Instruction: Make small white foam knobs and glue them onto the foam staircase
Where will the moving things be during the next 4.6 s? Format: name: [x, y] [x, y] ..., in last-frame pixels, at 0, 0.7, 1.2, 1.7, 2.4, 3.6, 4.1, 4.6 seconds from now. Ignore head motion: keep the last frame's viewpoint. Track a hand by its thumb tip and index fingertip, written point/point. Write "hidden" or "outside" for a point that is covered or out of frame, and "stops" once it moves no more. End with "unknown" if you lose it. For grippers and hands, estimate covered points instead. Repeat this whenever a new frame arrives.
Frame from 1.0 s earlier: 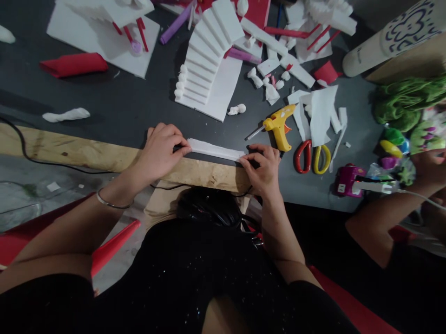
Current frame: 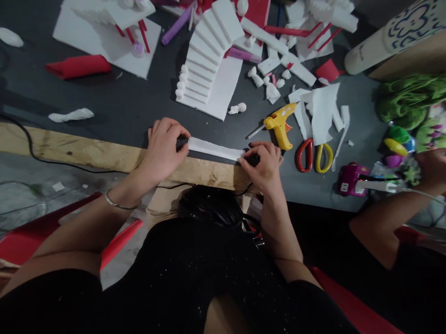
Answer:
left hand: [186, 143]/[188, 142] [224, 185]/[225, 163] [218, 181]/[219, 159] [207, 162]/[210, 162] [214, 155]/[210, 157] [203, 146]/[198, 150] [197, 144]/[188, 147] [195, 145]/[186, 148]
right hand: [241, 159]/[246, 158] [236, 162]/[234, 160] [232, 164]/[223, 160] [235, 161]/[227, 159] [232, 156]/[232, 161] [238, 154]/[238, 157] stops

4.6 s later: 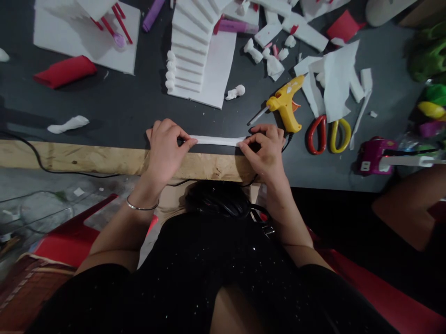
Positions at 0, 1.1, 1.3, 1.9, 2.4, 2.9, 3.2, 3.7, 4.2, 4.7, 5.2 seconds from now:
left hand: [194, 139]/[185, 143] [229, 167]/[239, 153] [232, 171]/[235, 150] [222, 175]/[219, 148] [220, 174]/[218, 149] [192, 167]/[192, 148] [203, 154]/[206, 150] [197, 147]/[201, 150] [202, 145]/[201, 148] [199, 141]/[193, 145] [197, 140]/[186, 146]
right hand: [240, 143]/[244, 147] [239, 142]/[246, 141] [240, 143]/[245, 141] [240, 142]/[247, 139] [233, 157]/[222, 149] [238, 150]/[230, 148] [236, 149]/[230, 149] [235, 146]/[233, 150] [237, 142]/[234, 148] [237, 139]/[240, 142] [234, 138]/[243, 141]

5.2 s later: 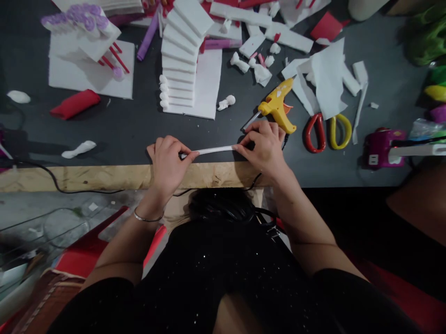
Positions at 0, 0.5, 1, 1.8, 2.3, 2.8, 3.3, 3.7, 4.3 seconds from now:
left hand: [195, 150]/[186, 157] [179, 154]/[178, 152] [222, 165]/[234, 155] [207, 159]/[208, 148] [209, 151]/[212, 153] [201, 158]/[202, 159] [195, 156]/[191, 158] [193, 154]/[186, 159] [181, 157]/[188, 158]
right hand: [231, 145]/[240, 146] [231, 144]/[241, 146] [232, 143]/[240, 145] [234, 145]/[234, 145] [230, 151]/[228, 152] [231, 151]/[229, 155] [232, 149]/[234, 152] [231, 148]/[237, 150] [235, 149]/[237, 147]

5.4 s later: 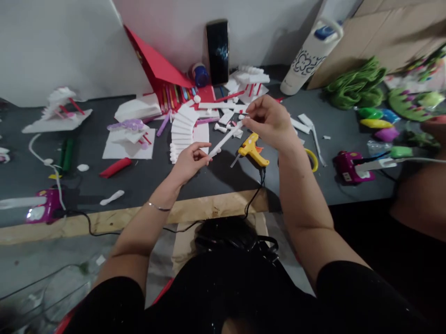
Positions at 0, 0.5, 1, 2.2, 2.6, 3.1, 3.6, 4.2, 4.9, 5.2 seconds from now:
white tissue strip: [226, 137] [233, 109] [227, 96] [213, 132] [211, 136] [211, 133] [230, 99] [226, 96] [225, 92] [225, 90]
left hand: [214, 161]/[211, 151] [223, 137]/[219, 135] [218, 132]/[215, 127] [212, 125]/[209, 124] [204, 119]/[202, 118] [194, 114]/[191, 116] [213, 132]/[221, 126] [218, 137]/[223, 134] [219, 138]/[221, 136] [220, 132]/[218, 134]
right hand: [239, 123]/[242, 113] [242, 83]/[244, 80] [213, 120]/[219, 125] [212, 151]/[214, 155] [211, 153]/[216, 157] [210, 151]/[217, 154] [215, 120]/[221, 126] [213, 125]/[216, 126] [212, 128]/[221, 126] [211, 127]/[220, 125]

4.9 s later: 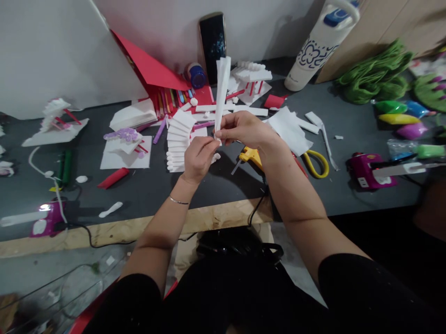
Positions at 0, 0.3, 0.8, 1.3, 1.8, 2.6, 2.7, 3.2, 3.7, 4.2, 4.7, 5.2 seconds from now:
white tissue strip: [221, 97] [221, 96] [217, 99] [225, 123] [224, 129] [219, 127] [220, 127] [219, 128] [219, 129] [221, 129] [215, 128] [195, 134]
left hand: [216, 147]/[219, 144] [217, 141]/[216, 143] [222, 139]/[206, 139] [221, 155]/[216, 155] [217, 162]/[221, 161] [222, 161]/[212, 160] [221, 160]/[212, 159] [218, 161]/[219, 158] [217, 161]/[216, 159] [219, 160]/[213, 159] [219, 159]/[212, 158] [213, 152]/[206, 158]
right hand: [209, 138]/[219, 135] [207, 136]/[218, 133] [209, 142]/[219, 136] [217, 152]/[223, 146] [216, 156]/[223, 154] [213, 156]/[216, 158] [214, 156]/[216, 158] [211, 153]/[218, 156] [212, 152]/[219, 157] [212, 155]/[217, 160] [213, 154]/[216, 160] [209, 154]/[213, 155]

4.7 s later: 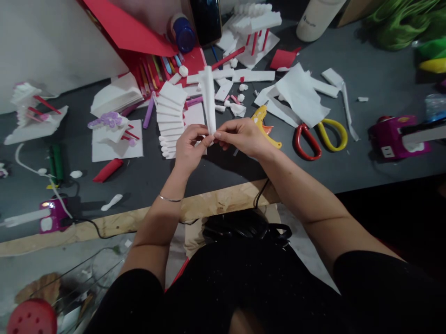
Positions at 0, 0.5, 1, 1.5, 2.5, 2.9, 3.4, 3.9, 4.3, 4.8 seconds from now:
white tissue strip: [209, 101] [185, 112] [186, 122] [187, 140] [218, 137] stops
left hand: [217, 139]/[209, 139] [209, 132]/[203, 139] [208, 131]/[209, 131] [211, 135]/[205, 133] [221, 135]/[219, 143] [222, 136]/[217, 145] [216, 135]/[217, 139] [216, 133]/[212, 143] [217, 138]/[217, 142] [216, 137]/[216, 144]
right hand: [208, 134]/[214, 141] [204, 134]/[209, 135] [207, 136]/[212, 140] [209, 132]/[218, 138] [223, 138]/[223, 140] [223, 139]/[225, 140] [218, 135]/[219, 140] [214, 138]/[213, 136] [214, 138]/[218, 136] [215, 138]/[219, 136]

